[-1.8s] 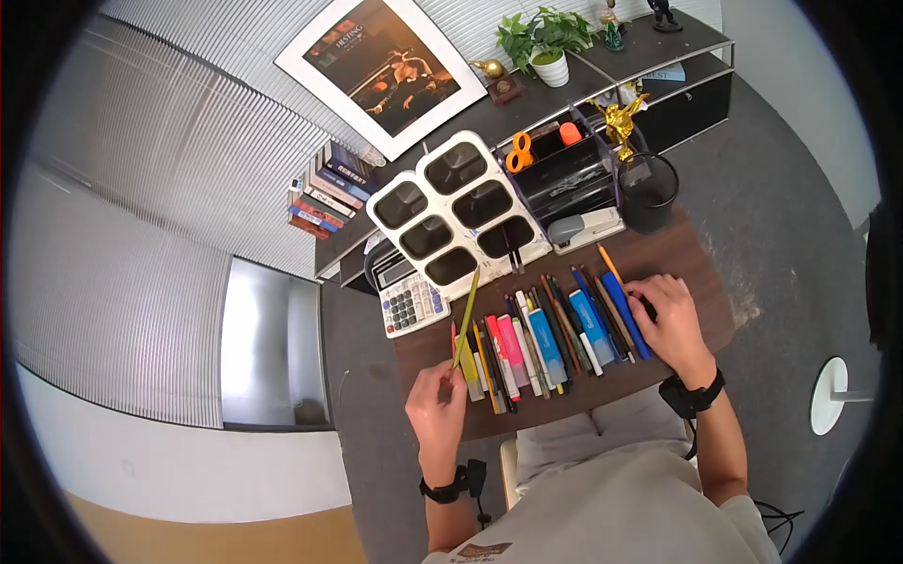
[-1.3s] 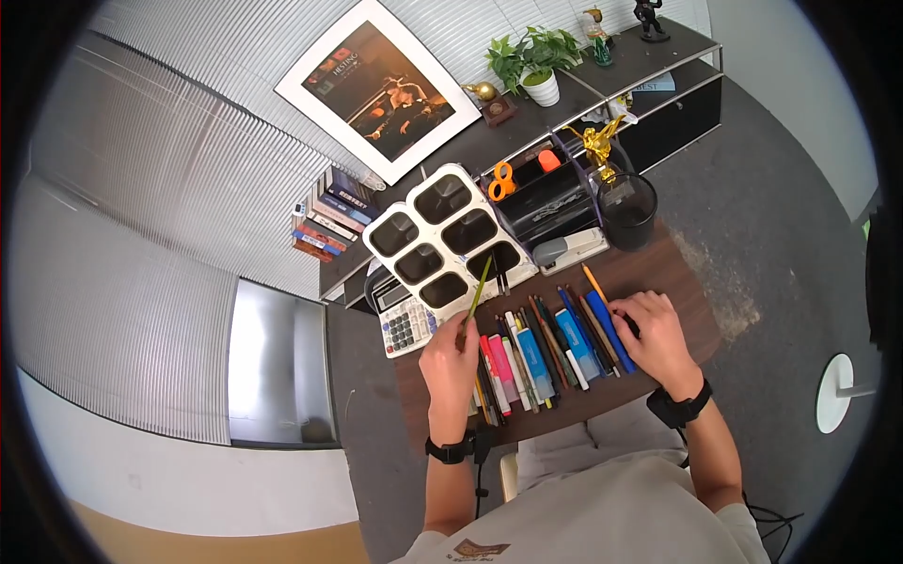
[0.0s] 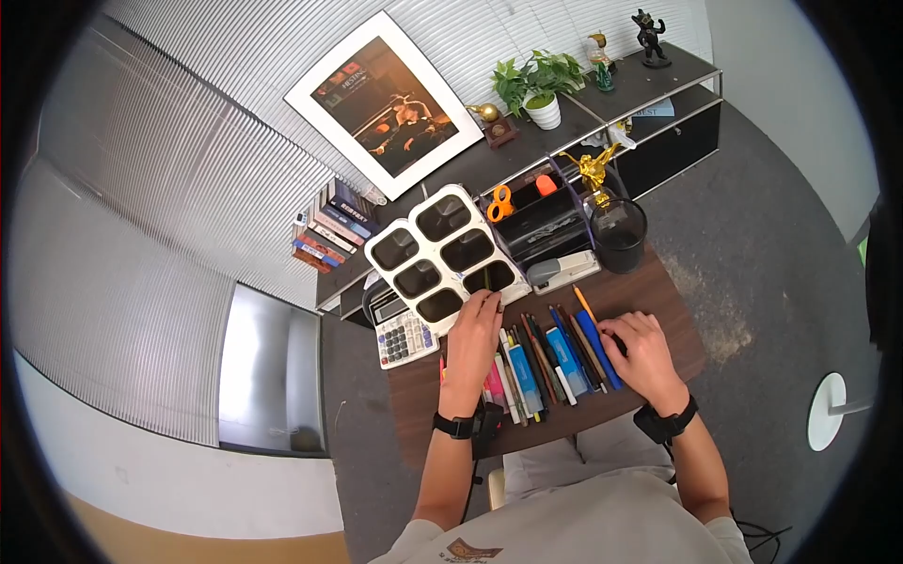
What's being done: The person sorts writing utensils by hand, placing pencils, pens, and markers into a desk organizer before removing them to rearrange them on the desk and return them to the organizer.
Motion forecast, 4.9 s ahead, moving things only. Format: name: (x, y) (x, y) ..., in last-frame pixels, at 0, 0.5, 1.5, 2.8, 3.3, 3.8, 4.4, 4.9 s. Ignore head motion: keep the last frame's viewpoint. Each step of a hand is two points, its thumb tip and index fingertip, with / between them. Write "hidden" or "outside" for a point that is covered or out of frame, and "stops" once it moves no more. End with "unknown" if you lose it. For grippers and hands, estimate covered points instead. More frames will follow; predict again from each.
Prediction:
orange pencil: (587, 309) (587, 309) (608, 316) (493, 289) stops
pink pencil: (442, 369) (442, 369) (442, 369) (442, 369) (442, 369) (442, 392) (447, 386) (438, 399)
left hand: (499, 313)/(496, 295) (458, 381)/(444, 362) (488, 444)/(460, 404) (488, 441)/(461, 407) (484, 441)/(457, 407) (466, 430)/(442, 409) (452, 417)/(440, 413) (441, 436)/(437, 436)
right hand: (608, 338)/(605, 330) (606, 338)/(601, 329) (632, 349)/(637, 341) (498, 320)/(491, 298) (504, 319)/(491, 299) (535, 330)/(523, 306) (625, 329)/(620, 320) (625, 331)/(621, 323)

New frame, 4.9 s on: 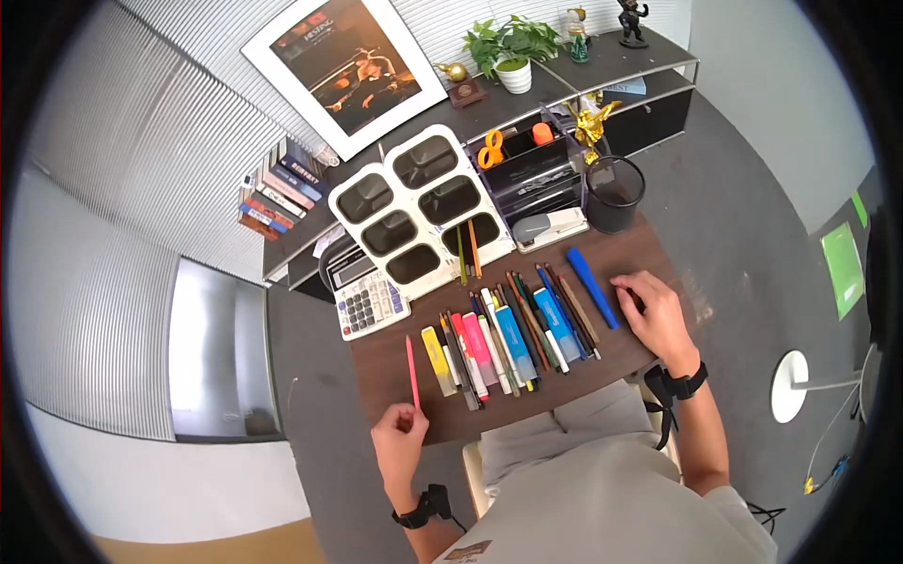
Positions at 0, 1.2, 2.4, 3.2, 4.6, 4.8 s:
pink pencil: (412, 372) (529, 303) (479, 247) stops
left hand: (419, 414)/(415, 414) (457, 394)/(437, 379) (460, 392)/(435, 377) (464, 390)/(446, 377) (448, 393)/(454, 371) (452, 394)/(453, 376)
right hand: (622, 292)/(618, 283) (555, 362)/(547, 335) (484, 287)/(464, 243) (515, 501)/(521, 512) (485, 412)/(464, 400) (493, 416)/(473, 406)

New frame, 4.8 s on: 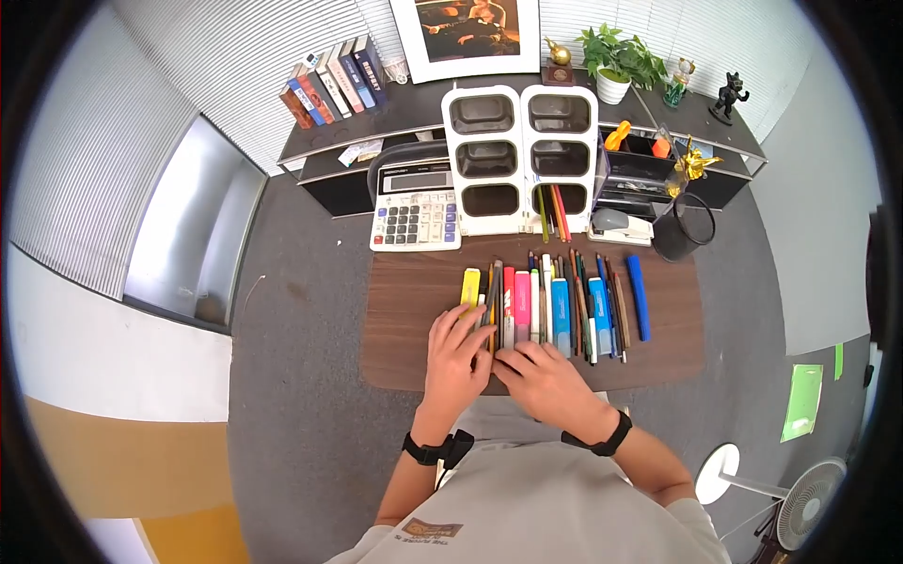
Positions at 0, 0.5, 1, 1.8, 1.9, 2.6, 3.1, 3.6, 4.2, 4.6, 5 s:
golden yellow pencil: (491, 303) (494, 331) (515, 351) (583, 218) (575, 211) (566, 213) stops
reddish brown pencil: (576, 303) (576, 303) (576, 303) (576, 303) (576, 303) (576, 303) (576, 303) (574, 307) (577, 338) (627, 301) (591, 226)
left hand: (480, 346)/(490, 328) (488, 340)/(490, 328) (490, 340)/(491, 326) (515, 359)/(503, 326) (514, 359)/(503, 326) (512, 356)/(497, 322) (492, 346)/(490, 324) (495, 346)/(491, 325) stops
right hand: (513, 382)/(498, 366) (508, 399)/(495, 391) (543, 389)/(532, 384) (602, 253)/(598, 237) (595, 245)/(591, 230) (586, 248)/(574, 224) (583, 360)/(582, 337) (589, 364)/(582, 349) (588, 401)/(574, 396) (647, 342)/(648, 336) (610, 268)/(607, 257)

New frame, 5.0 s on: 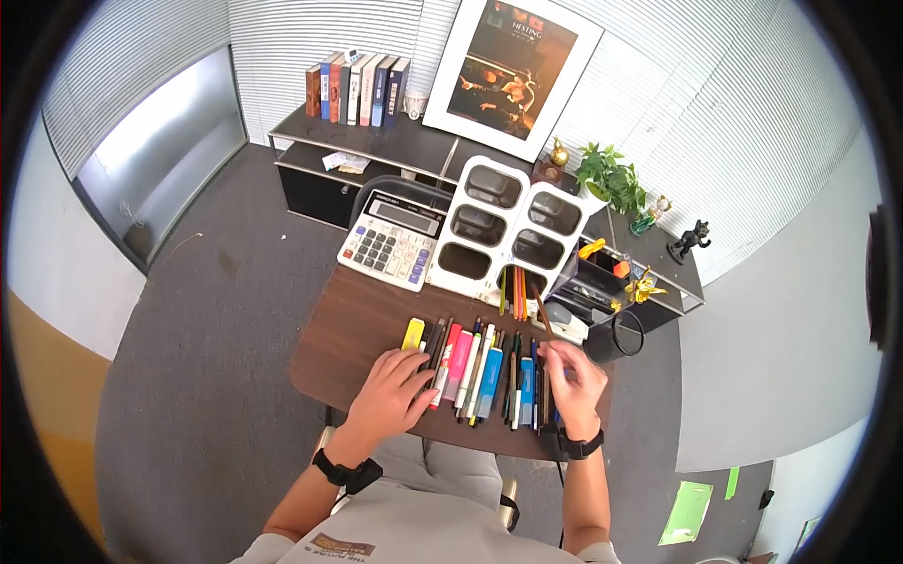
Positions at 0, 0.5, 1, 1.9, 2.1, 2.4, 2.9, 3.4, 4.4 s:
reddish brown pencil: (543, 313) (526, 297) stops
dark brown pencil: (443, 344) (443, 344) (443, 344) (437, 371) (460, 377) (507, 346) (516, 307) (516, 300) (516, 296)
left hand: (432, 394)/(430, 375) (433, 393)/(431, 375) (408, 373)/(416, 349) (406, 367)/(414, 352) (409, 368)/(416, 352) stops
right hand: (551, 351)/(552, 342) (530, 337)/(534, 313) (471, 406)/(468, 394) (451, 440)/(444, 429) (478, 432)/(479, 420) (523, 398)/(523, 386) (530, 353)/(530, 338) (525, 343)/(524, 327) (536, 355)/(537, 341)

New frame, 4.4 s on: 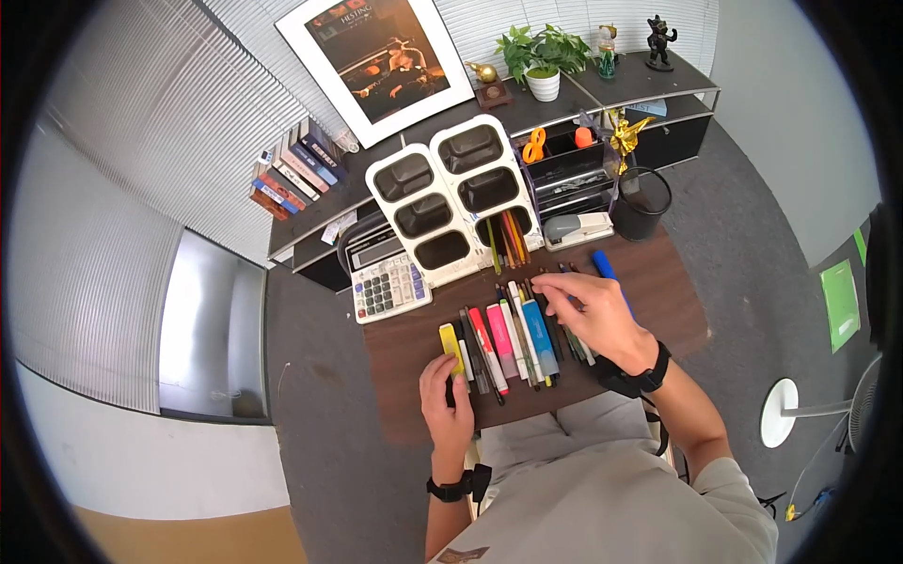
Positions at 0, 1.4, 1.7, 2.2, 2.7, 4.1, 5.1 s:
dark green pencil: (545, 323) (545, 323) (545, 323) (545, 323) (545, 323) (560, 359) (565, 357)
left hand: (458, 377)/(454, 361) (457, 377)/(453, 363) (457, 377)/(453, 362) (461, 377)/(457, 362) (461, 377)/(457, 363) (466, 378)/(461, 368) (445, 386)/(431, 379)
right hand: (546, 293)/(537, 279) (528, 294)/(517, 255) (529, 292)/(517, 256) (583, 375)/(577, 355) (575, 367)/(568, 349) (582, 405)/(574, 392) (641, 299)/(635, 290)

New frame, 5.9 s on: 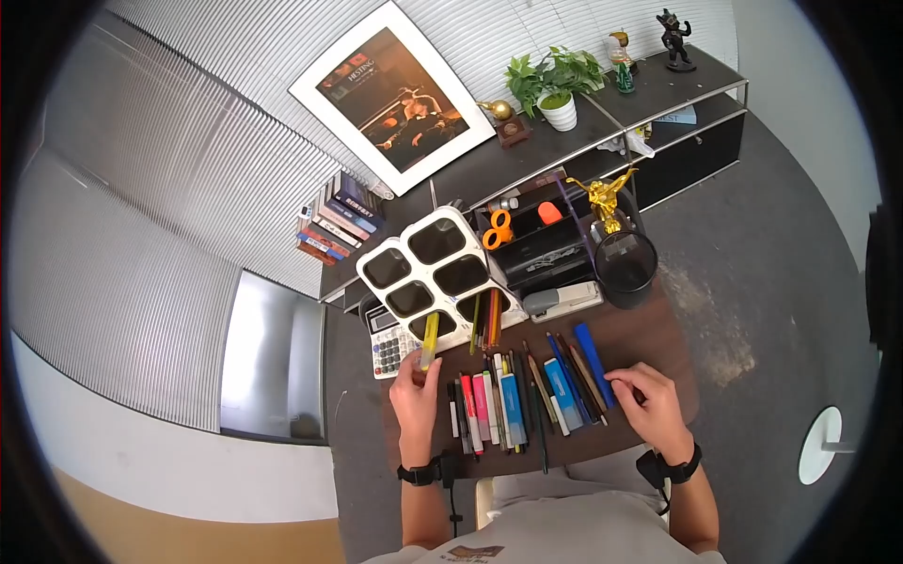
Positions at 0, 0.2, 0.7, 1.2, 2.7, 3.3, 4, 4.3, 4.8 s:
yellow highlighter: (429, 341) (434, 332) (439, 320) stops
pink highlighter: (481, 406) (481, 406) (481, 406) (481, 406) (449, 416) (421, 354) (423, 338) (427, 331) (430, 334)
left hand: (437, 361)/(419, 352) (439, 351)/(421, 339) (445, 391)/(434, 383) (484, 455)/(471, 431) (465, 454)/(448, 432) (421, 385)/(418, 368) (431, 358)/(423, 338) (428, 348)/(427, 335) (433, 359)/(427, 340)

